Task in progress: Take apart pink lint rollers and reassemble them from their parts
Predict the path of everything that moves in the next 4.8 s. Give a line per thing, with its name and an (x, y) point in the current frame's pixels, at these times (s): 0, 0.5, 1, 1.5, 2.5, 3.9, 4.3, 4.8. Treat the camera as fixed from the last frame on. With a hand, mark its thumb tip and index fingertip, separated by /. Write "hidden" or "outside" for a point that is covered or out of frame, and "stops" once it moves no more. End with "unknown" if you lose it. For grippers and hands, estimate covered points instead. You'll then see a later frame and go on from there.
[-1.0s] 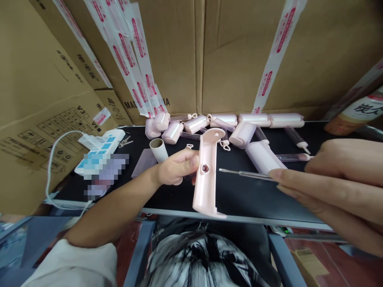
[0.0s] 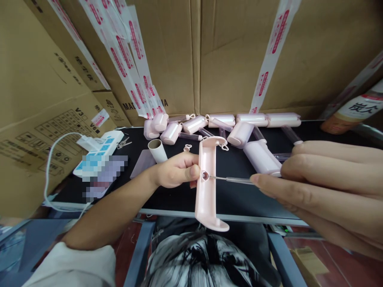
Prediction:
thin metal tool: (239, 180) (236, 180) (235, 180) (221, 167) (261, 134) (196, 173) stops
pink roller frame: hidden hidden hidden (201, 169) (195, 143) (180, 167) stops
translucent purple handle: hidden hidden hidden (201, 157) (189, 142) (166, 172) stops
white adhesive roll: (157, 151) (157, 151) (157, 151) (157, 151) (157, 151) (155, 157) (154, 169) (150, 174)
left hand: (203, 173)/(203, 182) (201, 171)/(201, 184) (200, 171)/(200, 182) (217, 147)/(210, 155) (210, 143)/(199, 146) (160, 155)/(159, 145) (157, 179)/(156, 168) (161, 192)/(160, 164)
right hand: (280, 190)/(256, 185) (271, 181)/(248, 184) (268, 182)/(248, 186) (228, 167)/(219, 165) (240, 152)/(244, 148) (189, 178)/(189, 170) (189, 182)/(189, 166) (191, 183)/(191, 170)

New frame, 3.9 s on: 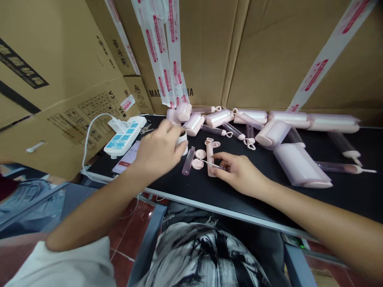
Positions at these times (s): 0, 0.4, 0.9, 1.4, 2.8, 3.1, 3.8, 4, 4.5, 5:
thin metal tool: (218, 167) (216, 167) (216, 167) (219, 167) (225, 164) (226, 161) (313, 167) (338, 168) (371, 182) outside
white adhesive roll: (182, 143) (178, 155) (174, 160) (186, 156) stops
translucent purple cover: hidden (166, 146) (163, 150) (169, 155) stops
pink roller frame: (317, 177) (317, 177) (317, 177) (317, 177) (317, 177) (317, 177) (317, 177) (317, 177) (311, 184) (318, 183)
translucent purple cover: (300, 166) (300, 166) (300, 166) (300, 166) (300, 166) (300, 166) (300, 166) (300, 166) (291, 176) (286, 172)
translucent purple handle: (334, 167) (334, 167) (334, 167) (334, 167) (334, 167) (334, 167) (334, 167) (334, 167) (334, 167) (317, 178)
left hand: (184, 143)/(183, 134) (177, 166)/(177, 156) (179, 179)/(180, 153) (199, 145)/(203, 140) (197, 143)/(194, 144) (192, 138)/(194, 139) (251, 185)/(250, 174) (264, 191)/(283, 157) (270, 187)/(287, 168) (260, 191)/(284, 169)
right hand: (210, 170)/(210, 163) (209, 174)/(209, 159) (211, 176)/(211, 164) (213, 174)/(214, 159) (221, 167)/(219, 170) (222, 164)/(219, 167) unknown

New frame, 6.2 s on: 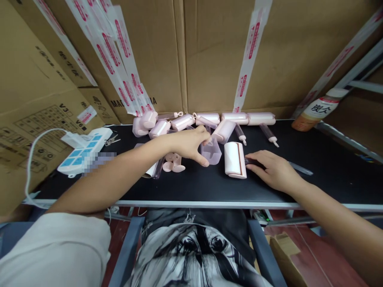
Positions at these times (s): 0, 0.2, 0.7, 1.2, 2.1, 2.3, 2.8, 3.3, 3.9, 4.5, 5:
pink roller frame: (242, 160) (242, 160) (250, 168) (252, 157) (225, 149) (219, 149) (214, 136) (208, 137) (202, 137) (172, 108) (193, 123)
translucent purple cover: (211, 151) (203, 159) hidden hidden hidden hidden hidden hidden hidden (199, 158) (199, 158)
white adhesive roll: (232, 159) (232, 159) (237, 162) (231, 154) (208, 146) (203, 145) (193, 146) (190, 142) (181, 144) (159, 114) (180, 128)
translucent purple handle: (250, 161) (250, 161) (257, 163) (263, 166) (250, 154) (245, 156) (267, 162) (254, 171) (232, 148) (212, 129) (226, 154)
pink loop cap: hidden hidden hidden hidden (285, 159) (279, 163) (281, 162) (270, 171) (253, 166) (243, 153) (242, 147)
left hand: (206, 166)/(205, 147) (201, 174)/(200, 154) (230, 171)/(247, 155) (239, 171)/(235, 150) (228, 139)/(214, 129) (225, 139)/(214, 133) (245, 165)/(248, 149) (241, 179)/(236, 171) (233, 176)/(223, 168) (221, 138)/(208, 130) (209, 157)/(225, 154)
right hand: (248, 165)/(244, 160) (248, 165)/(244, 160) (249, 165)/(241, 159) (251, 173)/(244, 171) (269, 160)/(270, 172) (269, 168)/(265, 164) (262, 157)/(258, 169) (254, 179)/(247, 170) (235, 174)/(237, 183) (241, 157)/(240, 154) (245, 156)/(240, 146)

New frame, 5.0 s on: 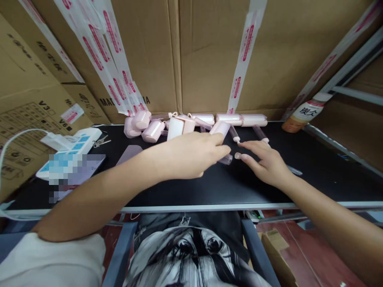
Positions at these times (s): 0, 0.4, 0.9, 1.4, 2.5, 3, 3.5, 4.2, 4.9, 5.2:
pink roller frame: (189, 125) (214, 139) (251, 158) (264, 168) (237, 169) (256, 178) (247, 172) stops
white adhesive roll: (175, 129) (198, 142) (229, 160) (235, 166) (230, 147) (212, 144) (222, 151) (231, 158) (252, 146) (256, 142)
translucent purple handle: (224, 159) (252, 161) (244, 179) (248, 188) (252, 181) (276, 178) hidden hidden (261, 170) (261, 170)
round pink end cap: hidden hidden (241, 157) (250, 166) (238, 139) (212, 117) (213, 137) (214, 157) (223, 136) (222, 150)
left hand: (205, 160)/(222, 156) (240, 157)/(251, 147) (230, 171)/(236, 150) (235, 179)/(238, 160) (242, 160)/(231, 135) (227, 140)/(210, 118) unknown
right hand: (241, 158)/(235, 147) (257, 159)/(246, 166) (246, 175)/(245, 154) (247, 182)/(258, 169) (238, 153)/(253, 150) (236, 157)/(241, 159) (226, 158)/(223, 143) (231, 169)/(215, 152) (249, 156)/(239, 136) (253, 150)/(252, 138)

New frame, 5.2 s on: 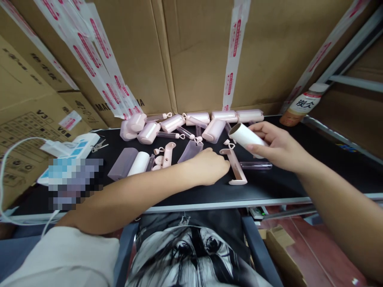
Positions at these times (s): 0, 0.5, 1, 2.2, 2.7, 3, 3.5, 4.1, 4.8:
pink roller frame: (236, 167) (236, 167) (236, 167) (236, 167) (236, 167) (236, 167) (240, 164) (246, 169) (229, 172)
white adhesive roll: (247, 139) (240, 154) (213, 151) (195, 169) (195, 161) stops
translucent purple handle: (256, 166) (256, 166) (256, 166) (256, 166) (256, 166) (256, 166) (254, 163) (264, 172) (242, 170)
round pink end cap: (213, 149) (214, 168) stops
round pink end cap: hidden (254, 163) (234, 156) hidden (214, 157) stops
left hand: (214, 174)/(221, 172) (216, 158)/(225, 142) (203, 158)/(209, 141) (216, 163)/(209, 160) (208, 152)/(207, 147) (203, 148)/(201, 148) (230, 160)/(234, 150) (244, 171)/(235, 133) (230, 174)/(233, 165)
right hand: (245, 147)/(244, 134) (238, 150)/(223, 147) (232, 156)/(224, 144) (217, 157)/(220, 159) (215, 151)/(214, 154) (233, 141)/(228, 142) (246, 165)/(239, 163) (248, 175)/(245, 169) (234, 174)/(229, 168)

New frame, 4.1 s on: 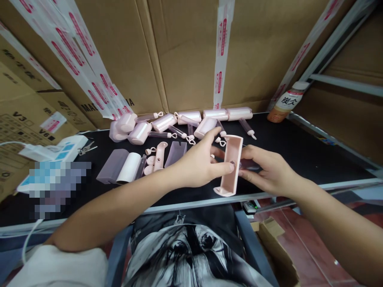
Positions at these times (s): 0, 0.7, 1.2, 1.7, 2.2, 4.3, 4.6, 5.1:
thin metal tool: (265, 156) (265, 156) (260, 151) (271, 137) (250, 133) (180, 144) stops
pink roller frame: (230, 165) (217, 169) (207, 146) (208, 151) (219, 150) (159, 149) (160, 150) (154, 151)
translucent purple handle: (250, 167) (230, 166) (231, 157) (225, 151) (238, 150) hidden hidden hidden
left hand: (232, 167)/(224, 131) (219, 171)/(222, 162) (220, 164)/(215, 146) (223, 171)/(214, 146) (226, 165)/(232, 143) (166, 130)/(160, 155) (168, 130)/(162, 155) (163, 129)/(158, 157)
right hand: (236, 171)/(234, 165) (224, 171)/(219, 165) (252, 147)/(251, 139) (270, 144)/(271, 146) (223, 155)/(235, 149) (195, 151)/(190, 152) (199, 150)/(193, 153) (198, 148)/(189, 153)

